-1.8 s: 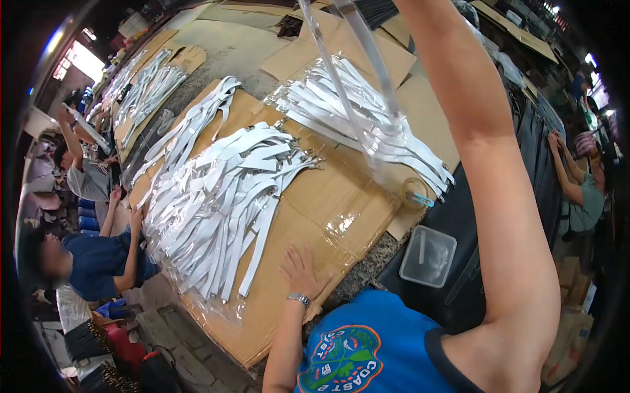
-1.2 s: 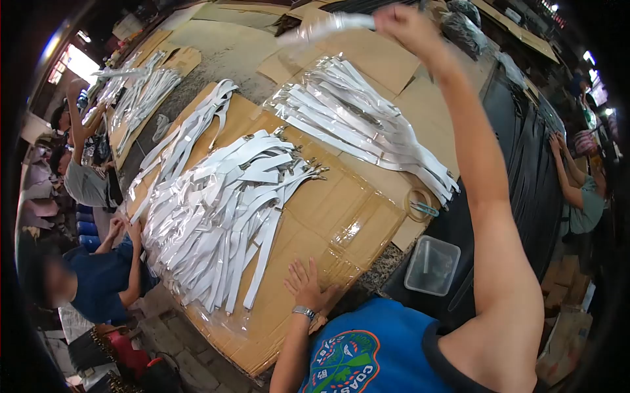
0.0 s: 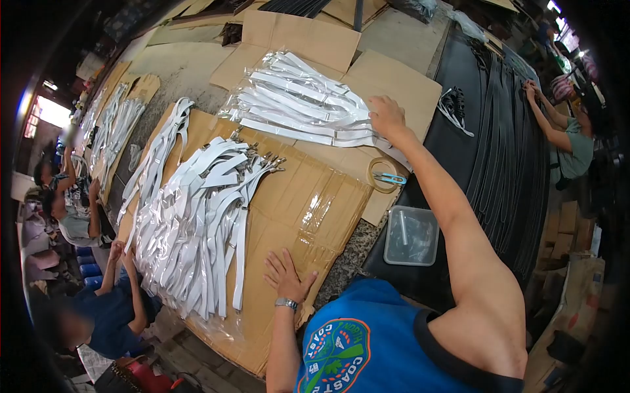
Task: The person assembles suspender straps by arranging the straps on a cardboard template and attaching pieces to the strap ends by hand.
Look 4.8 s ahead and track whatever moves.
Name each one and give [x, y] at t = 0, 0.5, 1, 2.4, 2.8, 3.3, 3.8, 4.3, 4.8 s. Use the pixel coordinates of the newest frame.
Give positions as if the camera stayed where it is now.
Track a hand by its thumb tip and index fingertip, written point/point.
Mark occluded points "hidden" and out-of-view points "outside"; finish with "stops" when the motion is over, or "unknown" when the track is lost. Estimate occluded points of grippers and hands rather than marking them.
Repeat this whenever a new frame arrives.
right hand: [371, 116]/[371, 102] [366, 115]/[367, 99] [317, 116]/[316, 109] [399, 129]/[387, 113] [360, 130]/[360, 104] [308, 151]/[293, 133] unknown

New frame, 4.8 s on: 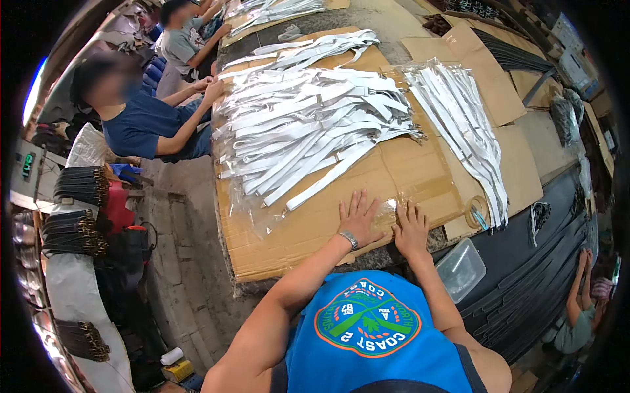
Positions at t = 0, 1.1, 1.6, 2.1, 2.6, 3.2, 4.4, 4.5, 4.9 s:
white Y-shaped suspender with clear plastic sleeve: hidden hidden hidden hidden hidden [337, 75] [312, 137] [315, 137] [317, 140]
left hand: [384, 235]/[376, 198] [311, 207]/[305, 195] [322, 202]/[315, 190] [353, 179]/[346, 164] [357, 101]/[350, 79] [355, 95]/[357, 80] [363, 174]/[361, 139] [359, 172]/[349, 142] [337, 218]/[328, 199]
right hand: [396, 227]/[402, 206] [395, 230]/[400, 207] [397, 227]/[401, 207] [396, 227]/[401, 207] [397, 227]/[402, 207] [399, 229]/[405, 206] [367, 151]/[363, 153] [366, 148]/[363, 149] [363, 133]/[362, 132]

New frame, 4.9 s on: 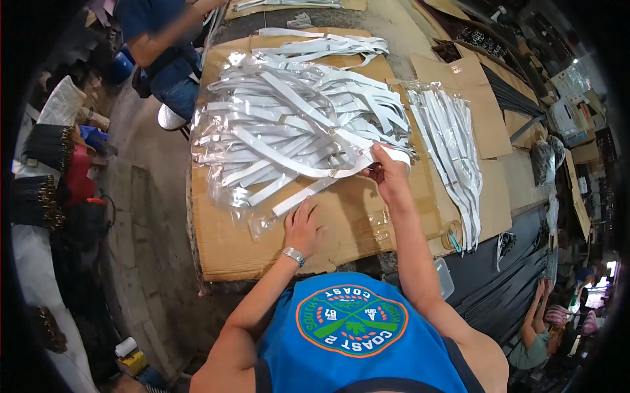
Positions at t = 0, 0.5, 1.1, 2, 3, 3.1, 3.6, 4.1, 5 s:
white Y-shaped suspender with clear plastic sleeve: [325, 142] [363, 163] [405, 227] [366, 236] [343, 235] [349, 234] [354, 233] [353, 231] [362, 227]
left hand: [324, 226]/[318, 205] [341, 228]/[348, 212] [335, 188]/[356, 191] [273, 239]/[280, 228] [246, 260]/[258, 274] [249, 265]/[256, 281] [312, 256]/[308, 258] [348, 258]/[347, 250] [366, 224]/[365, 210]
right hand: [376, 147]/[372, 145] [410, 177]/[401, 167] [457, 250]/[447, 236] [414, 223]/[410, 223] [408, 218]/[405, 221] [408, 222]/[405, 225] [391, 226]/[389, 230] [398, 225]/[393, 230] [385, 214]/[386, 205]

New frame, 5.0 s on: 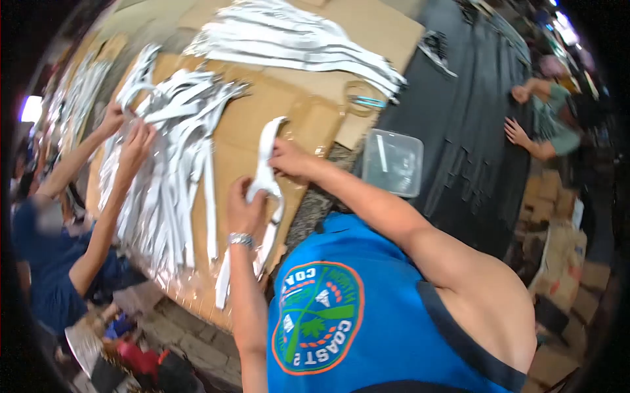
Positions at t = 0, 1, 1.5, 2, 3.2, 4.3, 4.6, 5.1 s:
white Y-shaped suspender with clear plastic sleeve: [262, 196] [265, 204] [270, 208] [270, 209] [274, 211] [269, 210] [269, 208] [270, 204]
left hand: [260, 192]/[250, 181] [268, 188]/[261, 178] [271, 195]/[260, 174] [272, 197]/[261, 176] [274, 197]/[261, 176] [273, 197]/[263, 179] [272, 197]/[262, 178] [266, 196]/[261, 181]
right hand: [267, 164]/[262, 155] [278, 184]/[271, 174] [272, 187]/[273, 178] [276, 187]/[280, 187] [278, 193]/[280, 192] [274, 191]/[267, 183] [275, 187]/[272, 175] [287, 167]/[290, 167]

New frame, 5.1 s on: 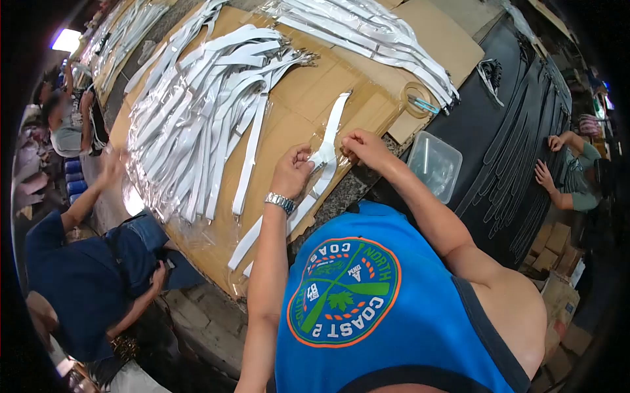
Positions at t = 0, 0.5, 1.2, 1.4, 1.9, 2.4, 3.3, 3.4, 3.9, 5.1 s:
white Y-shaped suspender with clear plastic sleeve: [313, 173] [308, 173] [310, 173] [310, 173] [306, 176] [301, 176] [304, 177] [304, 178] [304, 179] [300, 183]
left hand: [311, 165]/[309, 149] [308, 159]/[308, 147] [307, 157]/[305, 152] [307, 155]/[307, 149] [321, 160]/[305, 151] [310, 164]/[306, 146] [315, 169]/[303, 135] [316, 170]/[302, 133] [318, 173]/[305, 132] [316, 170]/[290, 134]
right hand: [341, 142]/[341, 143] [324, 144]/[326, 144] [326, 143]/[327, 145] [325, 144]/[325, 145] [320, 142]/[320, 144] [324, 148]/[316, 142] [324, 164]/[325, 160] [323, 165]/[323, 162] [321, 169]/[321, 168] [321, 171]/[316, 161]

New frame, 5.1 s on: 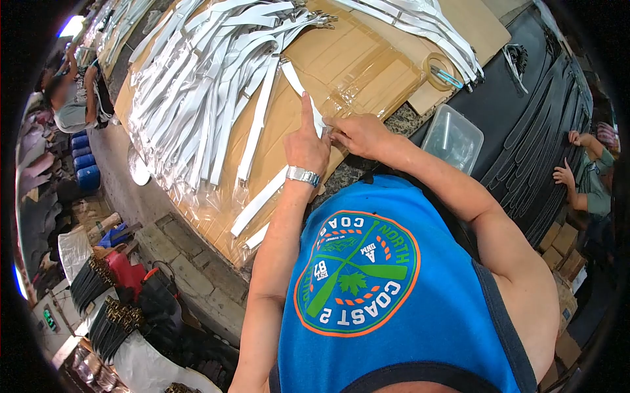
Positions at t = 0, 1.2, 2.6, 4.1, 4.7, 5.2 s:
white Y-shaped suspender with clear plastic sleeve: [311, 147] [309, 147] [306, 153] [299, 153] [304, 155] [305, 157]
left hand: [329, 135]/[302, 95] [320, 141]/[303, 97] [322, 145]/[304, 106] [298, 143]/[292, 124] [302, 135]/[299, 126] [307, 133]/[301, 122]
right hand: [334, 136]/[330, 125] [331, 132]/[330, 126] [328, 139]/[329, 138] [317, 120]/[317, 115] [320, 121]/[317, 115] [325, 130]/[323, 119]

